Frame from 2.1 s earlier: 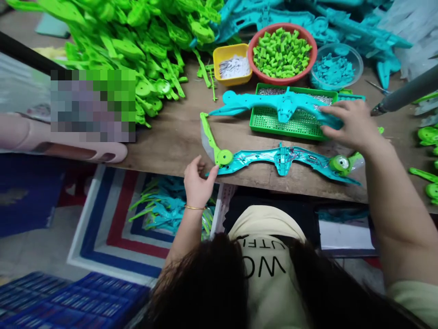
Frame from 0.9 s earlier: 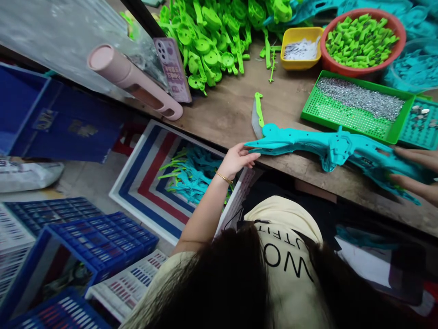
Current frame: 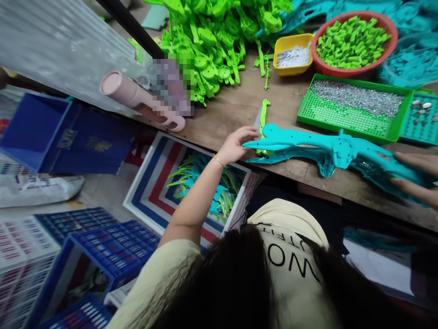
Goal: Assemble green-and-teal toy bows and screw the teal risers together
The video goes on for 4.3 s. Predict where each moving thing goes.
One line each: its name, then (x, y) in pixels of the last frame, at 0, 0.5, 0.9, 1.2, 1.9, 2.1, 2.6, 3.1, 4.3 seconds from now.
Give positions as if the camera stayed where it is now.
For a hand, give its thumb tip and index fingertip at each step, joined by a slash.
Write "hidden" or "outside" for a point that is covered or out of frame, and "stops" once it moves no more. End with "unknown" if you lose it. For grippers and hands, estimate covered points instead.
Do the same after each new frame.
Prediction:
teal riser cover half: (342, 148) (330, 156) (330, 154) (333, 153) (323, 150) (335, 150) (358, 147) (352, 145) (345, 148)
teal bow base with green limbs: (328, 163) (328, 163) (327, 160) (329, 158) (322, 154) (334, 153) (357, 150) (351, 148) (344, 151)
left hand: (257, 145)/(259, 138) (247, 141)/(255, 154) (257, 156)/(253, 157) (258, 154)/(254, 158) (413, 170)/(386, 164) (407, 175)/(376, 167) (402, 185)/(367, 173) (424, 180)/(379, 168) (421, 174)/(391, 164)

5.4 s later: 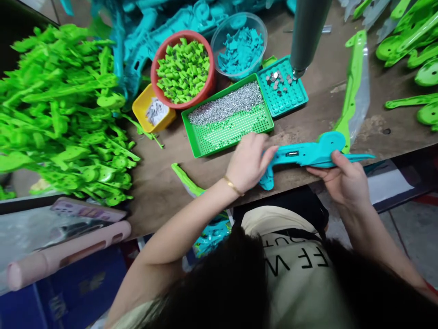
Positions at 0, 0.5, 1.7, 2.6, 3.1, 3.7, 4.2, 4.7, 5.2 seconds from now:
teal riser cover half: (268, 163) (277, 153) (269, 183) (258, 167) (256, 166) (248, 161) (252, 165) (248, 168) (250, 171)
teal bow base with green limbs: (268, 168) (278, 159) (271, 188) (259, 171) (257, 170) (249, 166) (253, 169) (249, 173) (252, 176)
small teal plastic insert: hidden hidden hidden hidden hidden (234, 104) (270, 142) hidden hidden
left hand: (276, 148)/(266, 147) (260, 161)/(246, 171) (239, 191)/(234, 192) (216, 179)/(218, 184) (209, 172)/(211, 176) (198, 169)/(202, 176) (201, 170)/(202, 175) stops
right hand: (332, 149)/(329, 149) (276, 163)/(281, 167) (214, 233)/(225, 234) (257, 160)/(259, 150) (215, 47)/(221, 52) (236, 107)/(237, 104) (269, 141)/(271, 140) (264, 157)/(271, 158) (269, 162)/(269, 153)

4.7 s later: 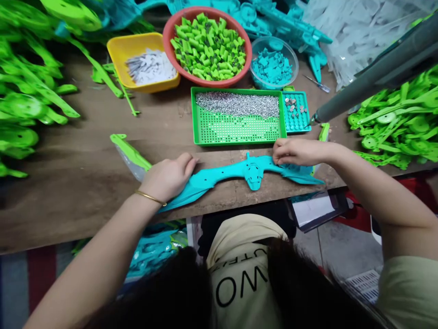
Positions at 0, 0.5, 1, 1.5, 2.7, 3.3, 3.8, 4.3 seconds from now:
teal riser cover half: (253, 171) (253, 175) (256, 175) (274, 174) (270, 175) (261, 177) (263, 173) (255, 163)
teal bow base with green limbs: (253, 175) (253, 179) (256, 180) (275, 178) (271, 178) (261, 180) (263, 176) (256, 167)
grey electric screwdriver: (380, 75) (380, 75) (380, 75) (308, 60) (231, 81) (184, 92) (173, 76) (230, 77)
left hand: (195, 161)/(187, 165) (192, 162)/(184, 167) (198, 164)/(192, 169) (171, 156)/(154, 150) (182, 149)/(184, 149) (182, 150)/(187, 149) (176, 148)/(179, 146) (181, 168)/(175, 154)
right hand: (277, 163)/(279, 166) (277, 169)/(272, 162) (326, 124)/(335, 109) (238, 75)/(239, 51) (182, 83)/(198, 75) (127, 108)/(134, 87) (125, 88)/(138, 75) (190, 81)/(200, 81)

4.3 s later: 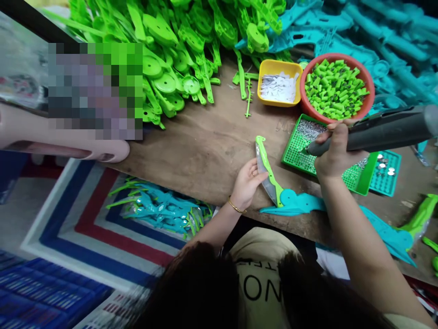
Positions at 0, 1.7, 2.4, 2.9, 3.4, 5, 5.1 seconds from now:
teal riser cover half: (349, 208) (344, 207) (340, 201) (331, 201) (332, 198) (327, 202) (334, 200)
teal bow base with green limbs: (349, 212) (344, 211) (340, 205) (331, 205) (332, 201) (328, 206) (335, 204)
grey electric screwdriver: (376, 133) (365, 152) (377, 127) (361, 187) hidden (361, 185) (376, 152)
left hand: (271, 175)/(263, 158) (279, 177)/(268, 170) (282, 189)/(267, 170) (282, 189)/(267, 169) (282, 189)/(266, 169) (276, 178)/(267, 174) (276, 178)/(266, 177)
right hand: (340, 124)/(341, 123) (343, 135)/(360, 123) (341, 120)/(357, 106) (326, 182)/(345, 165) unknown

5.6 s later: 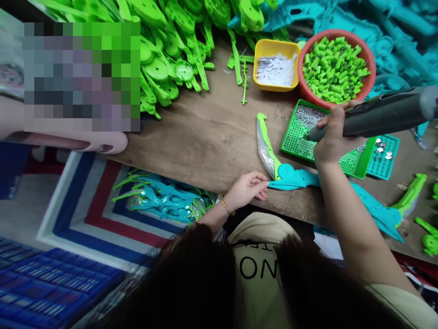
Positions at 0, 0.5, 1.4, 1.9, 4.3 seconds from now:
teal riser cover half: (335, 186) (340, 188) (330, 196) (333, 193) (318, 186)
teal bow base with green limbs: (335, 189) (340, 192) (331, 200) (333, 197) (318, 190)
grey electric screwdriver: (376, 116) (375, 118) (351, 208) hidden hidden
left hand: (272, 184)/(267, 183) (270, 183)/(264, 179) (269, 181)/(261, 175) (268, 183)/(258, 178) (290, 186)/(279, 169)
right hand: (340, 108)/(346, 101) (342, 107)/(348, 102) (300, 199)/(319, 184) unknown

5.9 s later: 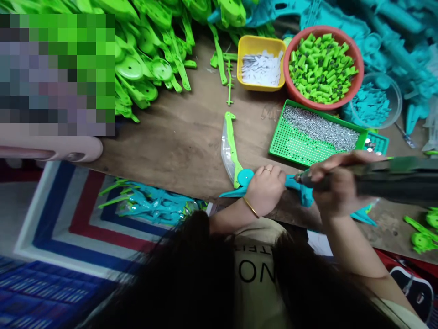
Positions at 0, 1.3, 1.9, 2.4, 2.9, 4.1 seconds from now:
grey electric screwdriver: (376, 179) hidden (396, 153) (397, 184) (384, 186) (437, 159)
left hand: (286, 184)/(281, 178) (301, 206)/(295, 173) (301, 209)/(294, 172) (303, 207)/(295, 173) (303, 204)/(295, 173) (326, 145)/(330, 129)

